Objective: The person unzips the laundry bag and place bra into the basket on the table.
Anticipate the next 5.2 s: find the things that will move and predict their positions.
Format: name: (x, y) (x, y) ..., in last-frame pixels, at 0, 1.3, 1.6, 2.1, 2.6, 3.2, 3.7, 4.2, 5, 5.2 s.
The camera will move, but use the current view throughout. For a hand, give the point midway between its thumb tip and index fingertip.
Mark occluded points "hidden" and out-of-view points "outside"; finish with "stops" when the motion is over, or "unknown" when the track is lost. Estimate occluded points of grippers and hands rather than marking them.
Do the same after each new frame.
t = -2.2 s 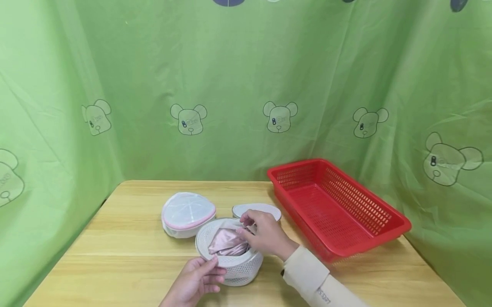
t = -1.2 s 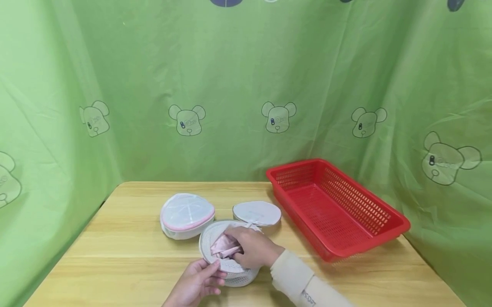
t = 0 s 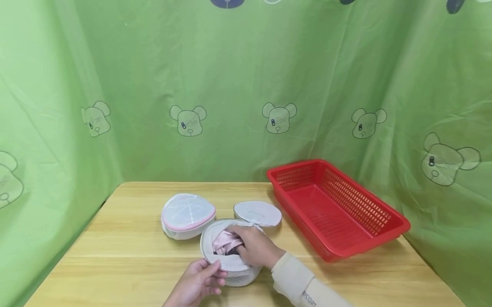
pink satin bra: (228, 242) (231, 237) (231, 237) (232, 236) (234, 234) (235, 232) (236, 229) stops
right hand: (244, 236) (252, 230) (253, 229) (253, 226) (257, 224) (259, 218) (259, 213) (265, 220) (260, 223) (262, 218)

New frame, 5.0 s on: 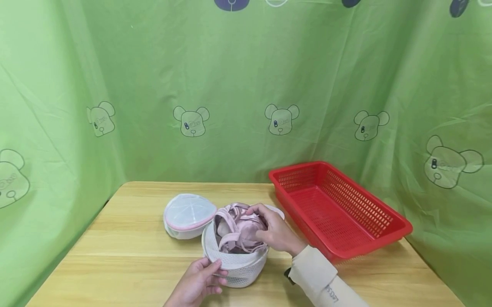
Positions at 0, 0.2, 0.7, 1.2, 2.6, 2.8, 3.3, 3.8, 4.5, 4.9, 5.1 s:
pink satin bra: (240, 229) (241, 229) (241, 228) (242, 223) (256, 205) (259, 201) (267, 195) (276, 185) (288, 173) (297, 167) (302, 164)
right hand: (262, 223) (264, 218) (260, 218) (264, 212) (279, 198) (283, 195) (291, 188) (300, 181) (314, 170) (324, 164) (328, 163)

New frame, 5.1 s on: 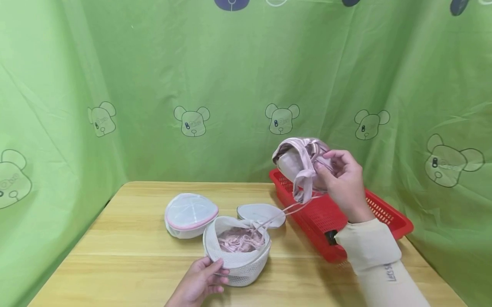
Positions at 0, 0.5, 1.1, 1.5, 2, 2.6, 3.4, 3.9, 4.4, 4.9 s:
pink satin bra: (303, 163) (312, 160) (327, 151) (336, 148) (348, 145) (360, 143) (360, 166) (351, 181) (346, 192) (343, 202)
right hand: (329, 162) (340, 158) (354, 150) (362, 147) (373, 144) (382, 143) (379, 161) (370, 172) (365, 183) (363, 190)

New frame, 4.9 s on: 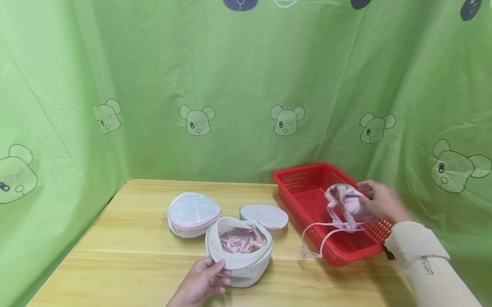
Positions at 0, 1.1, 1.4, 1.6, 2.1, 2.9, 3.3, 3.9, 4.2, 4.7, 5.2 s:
pink satin bra: (347, 206) (337, 228) (335, 230) (335, 230) (335, 230) (337, 223) (335, 223) (335, 231) (337, 230) stops
right hand: (368, 193) (342, 205) (333, 214) (328, 219) (322, 230) (324, 238) (326, 237) (340, 221) (348, 215) (361, 210) (364, 212)

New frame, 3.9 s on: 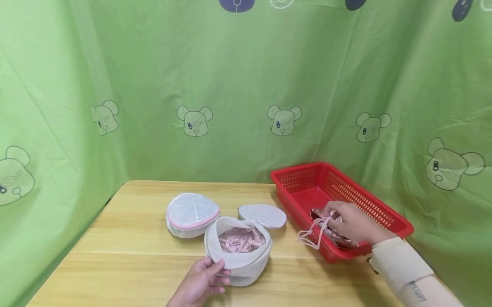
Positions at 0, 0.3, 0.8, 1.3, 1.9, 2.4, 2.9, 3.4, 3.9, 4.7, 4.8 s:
right hand: (337, 219) (344, 213) (358, 209) (360, 210) (357, 211) (347, 212) (328, 211) (314, 214) (301, 217) (279, 222) (277, 224)

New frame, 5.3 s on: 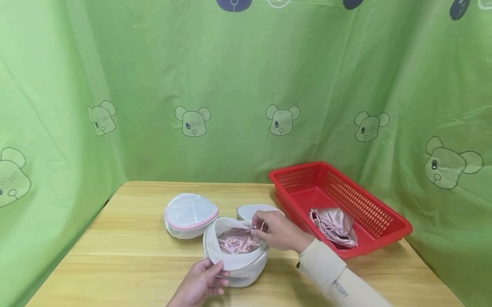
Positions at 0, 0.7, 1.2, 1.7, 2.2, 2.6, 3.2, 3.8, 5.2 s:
right hand: (266, 230) (257, 239) (253, 245) (251, 247) (252, 247) (253, 249) (250, 250) (252, 250) (257, 246)

